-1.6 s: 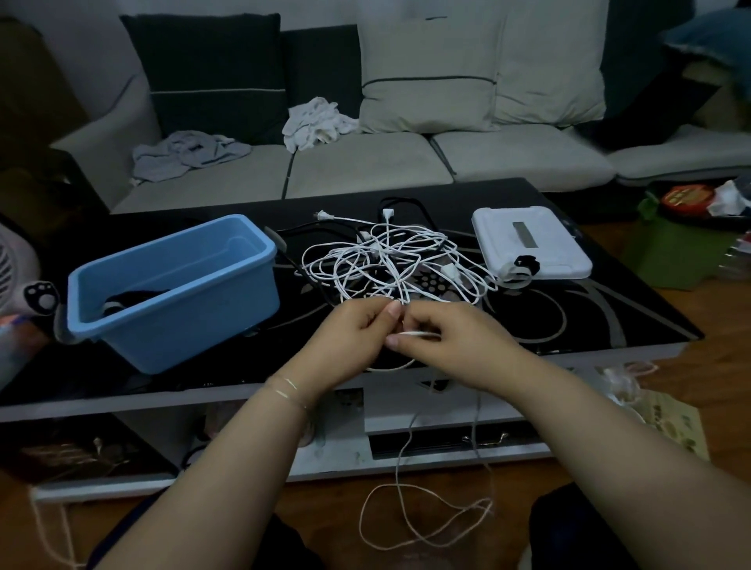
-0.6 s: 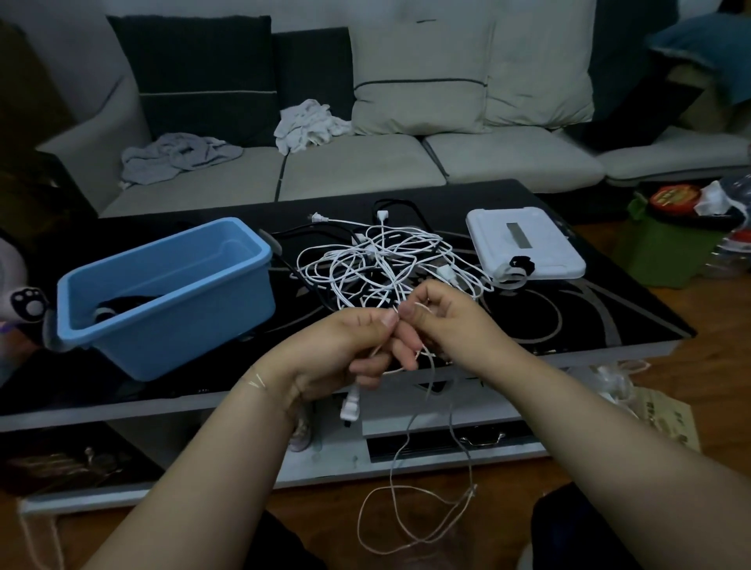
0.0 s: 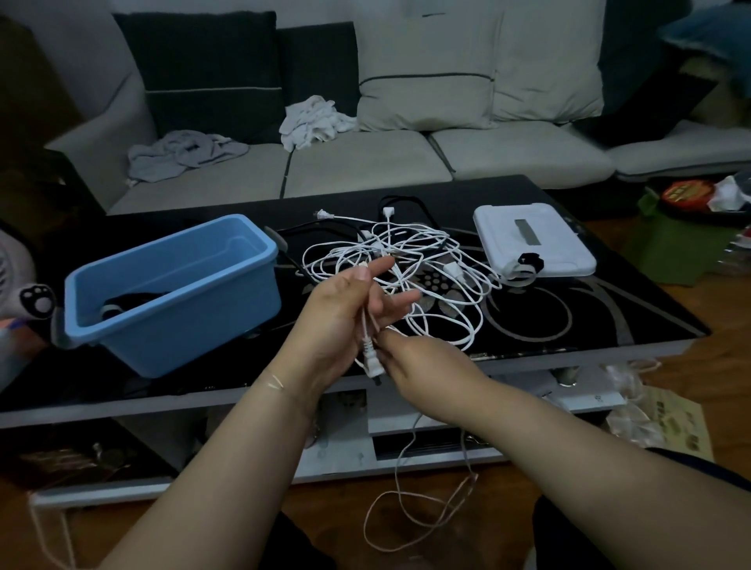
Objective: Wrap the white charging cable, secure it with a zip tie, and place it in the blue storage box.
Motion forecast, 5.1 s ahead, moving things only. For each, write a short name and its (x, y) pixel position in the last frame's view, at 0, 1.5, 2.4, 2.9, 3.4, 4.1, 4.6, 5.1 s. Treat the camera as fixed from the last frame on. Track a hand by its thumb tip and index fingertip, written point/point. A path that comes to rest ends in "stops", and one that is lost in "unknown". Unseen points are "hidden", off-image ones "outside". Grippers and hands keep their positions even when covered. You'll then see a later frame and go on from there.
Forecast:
white charging cable: (368, 335) (368, 316) (411, 336) (427, 326) (402, 331) (353, 320) (386, 310) (407, 318)
left hand: (370, 268)/(396, 289) (365, 266)/(398, 265) (412, 289)/(430, 327) (420, 314)/(437, 348) (416, 291)/(447, 322) (346, 263)/(362, 252) (406, 308)/(386, 333) (408, 304)/(425, 335)
right hand: (372, 350)/(373, 347) (379, 346)/(375, 340) (406, 317)/(419, 340) (426, 294)/(438, 308) (415, 269)/(429, 295) (363, 346)/(359, 340) (393, 337)/(407, 347) (402, 300)/(418, 315)

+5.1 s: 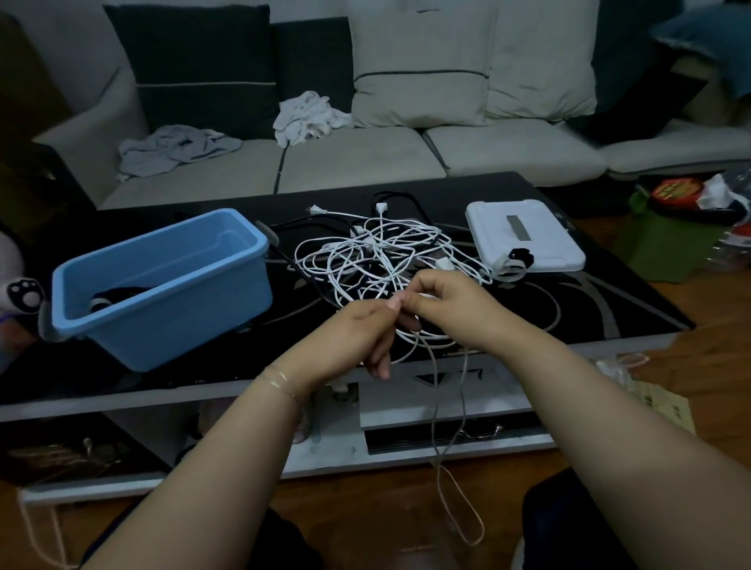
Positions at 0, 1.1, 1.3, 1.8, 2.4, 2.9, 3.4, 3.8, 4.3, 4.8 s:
white charging cable: (397, 311) (343, 301) (346, 277) (411, 312) (363, 312) (340, 305) (344, 271) (384, 314) (395, 303) (354, 303)
left hand: (397, 297)/(415, 328) (309, 235)/(356, 239) (375, 270)/(375, 265) (423, 321)/(438, 326) (369, 264)/(405, 267) (341, 254)/(361, 242) (359, 259)/(380, 273) (410, 335)/(398, 331) (404, 296)/(425, 318) (352, 258)/(400, 274)
right hand: (392, 293)/(408, 308) (363, 351)/(353, 345) (372, 336)/(377, 334) (417, 271)/(417, 267) (377, 300)/(370, 320) (352, 343)/(338, 336) (359, 333)/(386, 343) (398, 297)/(413, 309) (400, 277)/(407, 293) (381, 290)/(385, 318)

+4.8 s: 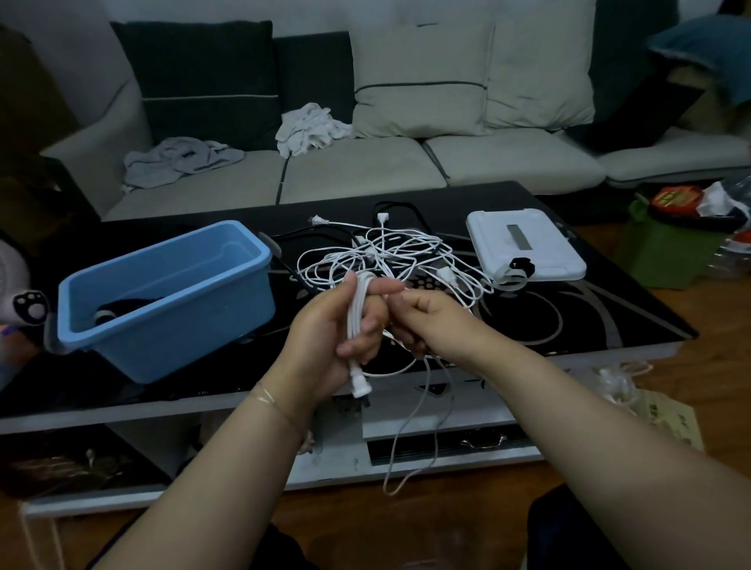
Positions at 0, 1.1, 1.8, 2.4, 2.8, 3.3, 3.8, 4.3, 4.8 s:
white charging cable: (357, 315) (374, 299) (393, 317) (363, 339) (350, 316) (377, 300) (404, 308) (384, 306) (353, 322)
left hand: (354, 270)/(402, 286) (396, 289)/(398, 313) (409, 322)/(429, 327) (378, 280)/(419, 293) (339, 259)/(382, 261) (397, 297)/(399, 316) (405, 297)/(420, 335) (405, 300)/(436, 318) (366, 274)/(388, 264)
right hand: (383, 301)/(388, 329) (377, 343)/(377, 351) (401, 288)/(414, 311) (389, 298)/(369, 302) (371, 352)/(369, 343) (383, 340)/(391, 351) (407, 291)/(414, 308) (403, 286)/(405, 292) (380, 321)/(361, 305)

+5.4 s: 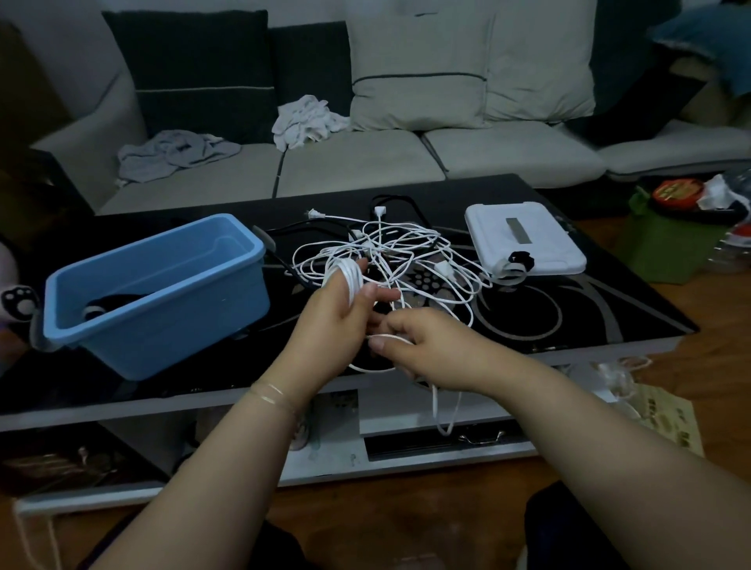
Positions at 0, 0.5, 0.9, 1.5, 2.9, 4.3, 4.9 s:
white charging cable: (349, 282) (384, 312) (389, 308) (341, 315) (380, 318) (335, 307) (341, 299)
left hand: (372, 283)/(374, 261) (417, 327)/(424, 309) (412, 313)/(432, 308) (335, 257)/(369, 260) (405, 340)/(388, 345) (322, 257)/(380, 274) (355, 283)/(395, 298)
right hand: (368, 336)/(380, 354) (407, 287)/(410, 306) (403, 277)/(410, 286) (362, 332)/(364, 343) (382, 324)/(404, 312) (398, 265)/(398, 284) (414, 251)/(408, 277)

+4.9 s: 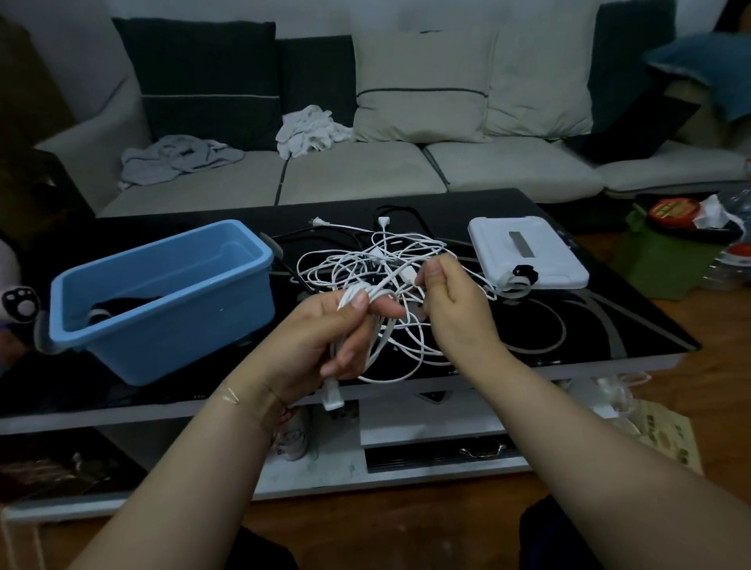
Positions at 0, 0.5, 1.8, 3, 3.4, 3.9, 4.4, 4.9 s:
white charging cable: (352, 308) (335, 314) (373, 321) (341, 299) (339, 292) (383, 327) (370, 352) (408, 327)
left hand: (370, 293)/(409, 309) (356, 284)/(366, 263) (393, 327)/(386, 340) (355, 283)/(356, 259) (360, 275)/(353, 254) (369, 276)/(415, 330) (370, 283)/(409, 345) (389, 271)/(405, 313)
right hand: (425, 263)/(418, 288) (356, 340)/(358, 333) (382, 309)/(399, 297) (358, 343)/(358, 321) (366, 332)/(354, 312) (369, 341)/(372, 316) (359, 317)/(375, 326) (409, 262)/(435, 289)

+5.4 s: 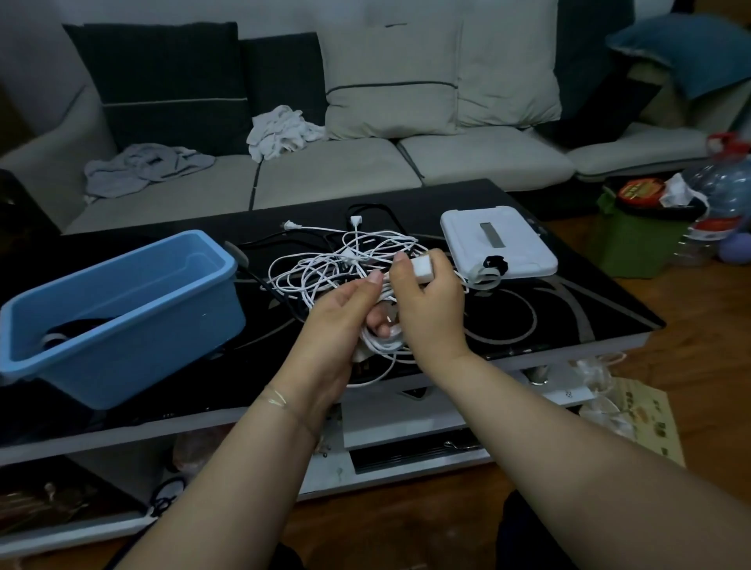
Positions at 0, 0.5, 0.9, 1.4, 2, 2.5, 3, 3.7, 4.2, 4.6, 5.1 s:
white charging cable: (387, 323) (381, 309) (400, 312) (405, 318) (398, 314) (402, 316) (397, 331) (399, 349) (394, 358) (391, 351) (387, 355)
grey cable tie strap: (483, 276) (483, 276) (474, 274) (475, 267) (506, 213) (439, 212) (396, 279) (403, 346) (392, 370) (384, 332) (372, 282)
left hand: (381, 272)/(387, 294) (374, 257)/(372, 291) (396, 262)/(391, 291) (403, 268)/(395, 297) (392, 269)/(389, 293) (400, 276)/(404, 285) (381, 266)/(402, 301) (397, 292)/(392, 333) (401, 310)/(395, 343) (393, 312)/(387, 335) (394, 316)/(385, 328)
right hand: (394, 254)/(409, 278) (490, 253)/(470, 240) (495, 275)/(474, 272) (482, 275)/(488, 276) (505, 230)/(489, 232) (435, 237)/(413, 225) (397, 298)/(375, 273) (390, 326)/(402, 305) (385, 357)/(383, 323) (380, 342)/(373, 326) (384, 313)/(372, 319)

